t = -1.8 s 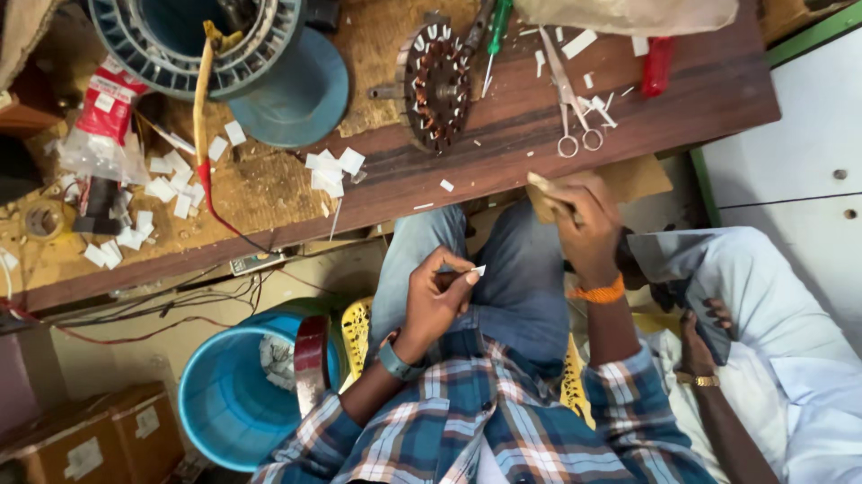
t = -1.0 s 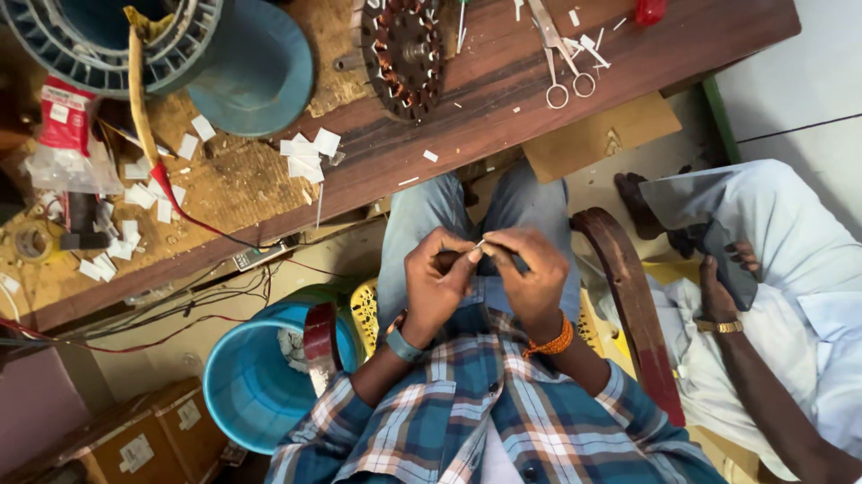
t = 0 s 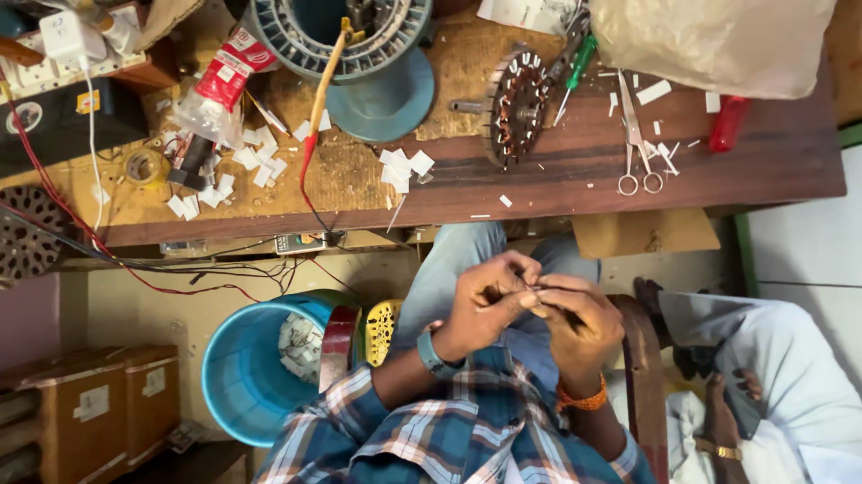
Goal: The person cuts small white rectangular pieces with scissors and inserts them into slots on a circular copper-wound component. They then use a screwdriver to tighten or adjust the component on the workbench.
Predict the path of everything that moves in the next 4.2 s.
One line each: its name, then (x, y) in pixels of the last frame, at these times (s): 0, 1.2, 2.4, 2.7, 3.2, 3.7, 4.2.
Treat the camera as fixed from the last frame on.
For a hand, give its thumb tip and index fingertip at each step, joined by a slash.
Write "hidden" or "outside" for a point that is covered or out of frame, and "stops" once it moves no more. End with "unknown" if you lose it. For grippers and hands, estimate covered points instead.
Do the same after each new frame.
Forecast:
small white insulation piece: (535, 288) (514, 86) (513, 91) hidden hidden hidden hidden
small white insulation piece: hidden hidden hidden hidden hidden (414, 166) (439, 156)
left hand: (533, 299)/(524, 298) (515, 130)/(496, 74) (516, 139)/(494, 80) (518, 141)/(494, 79) (517, 127)/(500, 77) (421, 171)/(413, 142) (440, 165)/(440, 153)
right hand: (529, 302)/(545, 292) (521, 83)/(527, 80) (528, 98)/(526, 84) (522, 96)/(517, 83) (532, 114)/(523, 86) (528, 144)/(528, 98) (540, 152)/(533, 134)

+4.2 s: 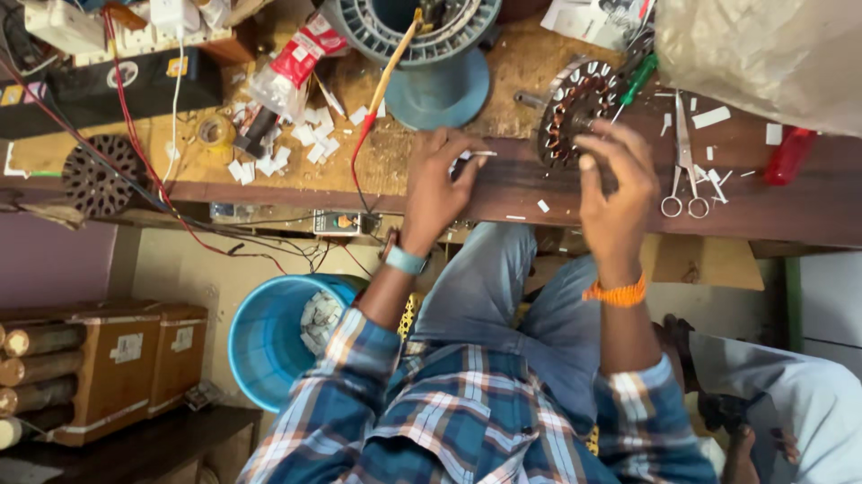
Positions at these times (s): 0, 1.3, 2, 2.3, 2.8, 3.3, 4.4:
circular copper-wound stator: (579, 112) (579, 112) (557, 111) (555, 110) (561, 108) (586, 102) (575, 118)
small white insulation piece: (481, 153) (546, 209) (557, 102) (555, 89) hidden hidden hidden
left hand: (481, 162)/(482, 151) (546, 215)/(535, 217) (546, 131)/(545, 84) (546, 131)/(547, 85) (560, 120)/(548, 79) (586, 90)/(563, 72) (476, 141)/(466, 120)
right hand: (582, 160)/(576, 141) (555, 218)/(557, 216) (566, 103)/(570, 98) (562, 99)/(572, 94) (565, 115)/(573, 87) (560, 148)/(607, 101) (549, 159)/(604, 107)

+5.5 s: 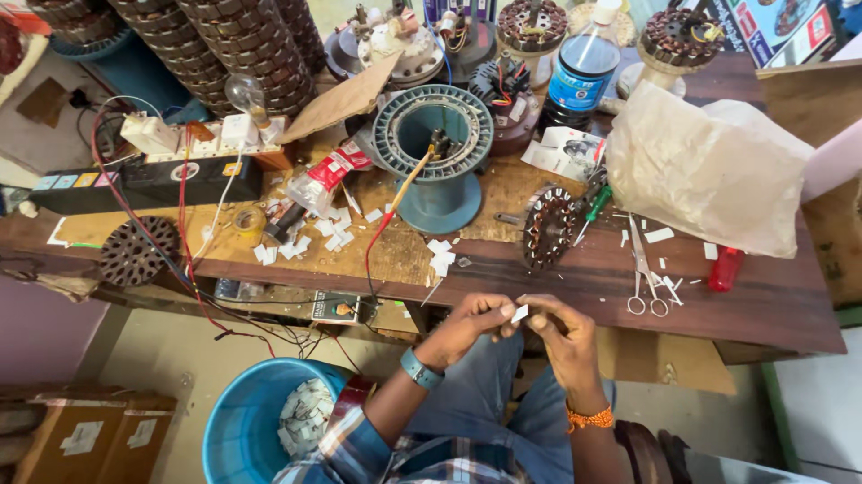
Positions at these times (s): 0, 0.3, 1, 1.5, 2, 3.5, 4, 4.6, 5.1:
small white insulation piece: (520, 313) (533, 323) (513, 373) (525, 337) (558, 255) (552, 225) (542, 228) hidden hidden
left hand: (510, 308)/(516, 323) (524, 325)/(523, 339) (503, 384)/(506, 367) (523, 340)/(519, 331) (538, 259)/(515, 219) (551, 256)/(535, 214) (543, 259)/(529, 217) (542, 266)/(517, 224) (543, 259)/(532, 237)
right hand: (531, 318)/(525, 302) (539, 321)/(539, 317) (516, 374)/(520, 369) (530, 344)/(535, 340) (564, 259)/(568, 254) (559, 233)/(566, 220) (551, 230)/(552, 221) (534, 267)/(568, 222) (542, 263)/(561, 230)

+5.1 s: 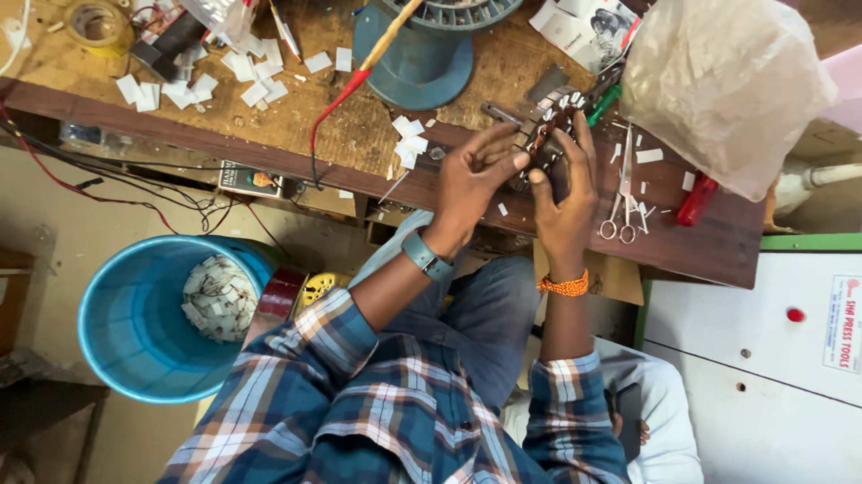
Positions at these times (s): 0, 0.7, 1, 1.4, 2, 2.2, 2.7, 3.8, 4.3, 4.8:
circular copper-wound stator: (548, 137) (550, 134) (547, 134) (540, 153) (551, 197) (552, 194) (568, 198) (569, 189) (550, 188) (550, 188)
green-handled screwdriver: (602, 105) (602, 105) (602, 105) (598, 114) (679, 147) (748, 177) (649, 216) (649, 231) (665, 229) (656, 220)
left hand: (524, 159)/(515, 129) (525, 161)/(518, 138) (536, 171)/(520, 123) (516, 163)/(532, 113) (554, 210)/(561, 174) (555, 206)/(562, 169) (565, 211)/(576, 172) (557, 199)/(580, 163) (549, 195)/(558, 165) (549, 203)/(563, 165)
right hand: (528, 167)/(557, 128) (540, 167)/(560, 134) (609, 98)/(624, 87) (594, 127)/(614, 76) (652, 151)/(731, 99) (704, 184)/(848, 154) (607, 210)/(697, 199) (628, 217)/(692, 215) (645, 220)/(703, 218) (635, 213)/(690, 209)

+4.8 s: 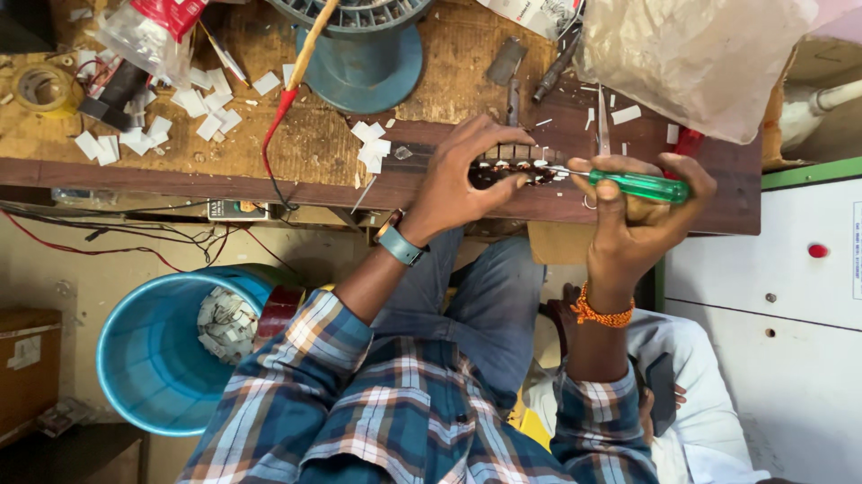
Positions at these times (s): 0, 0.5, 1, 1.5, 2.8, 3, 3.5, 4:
circular copper-wound stator: (516, 165) (518, 162) (515, 159) (516, 162) (476, 115) (488, 126) stops
green-handled screwdriver: (620, 181) (617, 182) (592, 185) (606, 188) (555, 89) stops
left hand: (520, 180)/(526, 139) (529, 179)/(529, 138) (531, 175)/(529, 140) (528, 173)/(525, 140) (495, 135)/(471, 100) (474, 145)/(454, 111) (366, 135)/(361, 103) (378, 124)/(374, 107)
right hand: (605, 176)/(663, 162) (601, 176)/(659, 164) (569, 181)/(621, 169) (594, 181)/(645, 167) (579, 135)/(575, 126) (573, 138)/(569, 128) (554, 144)/(548, 134) (556, 143)/(553, 132)

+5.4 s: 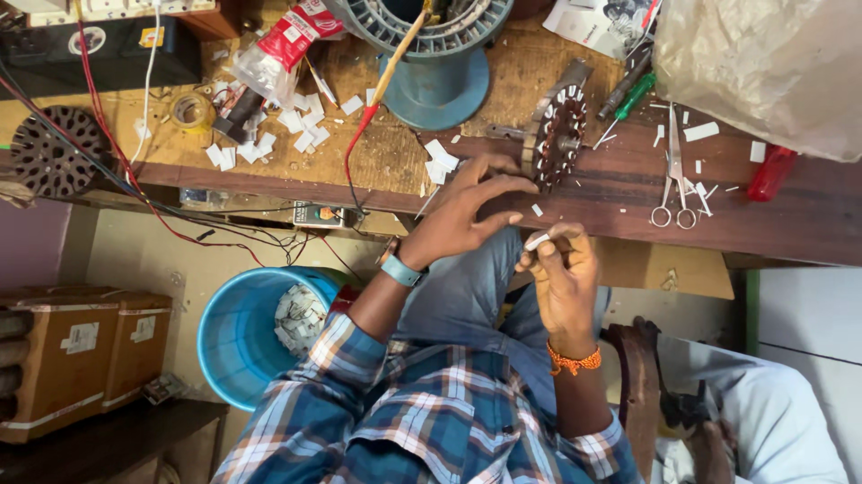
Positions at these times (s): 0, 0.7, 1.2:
small white insulation piece: (537, 241) (534, 236) (521, 211)
left hand: (517, 222)/(530, 189) (526, 252)/(544, 222) (520, 218)/(513, 218)
right hand: (546, 245)/(550, 235) (544, 233)/(550, 228) (521, 223)/(530, 212)

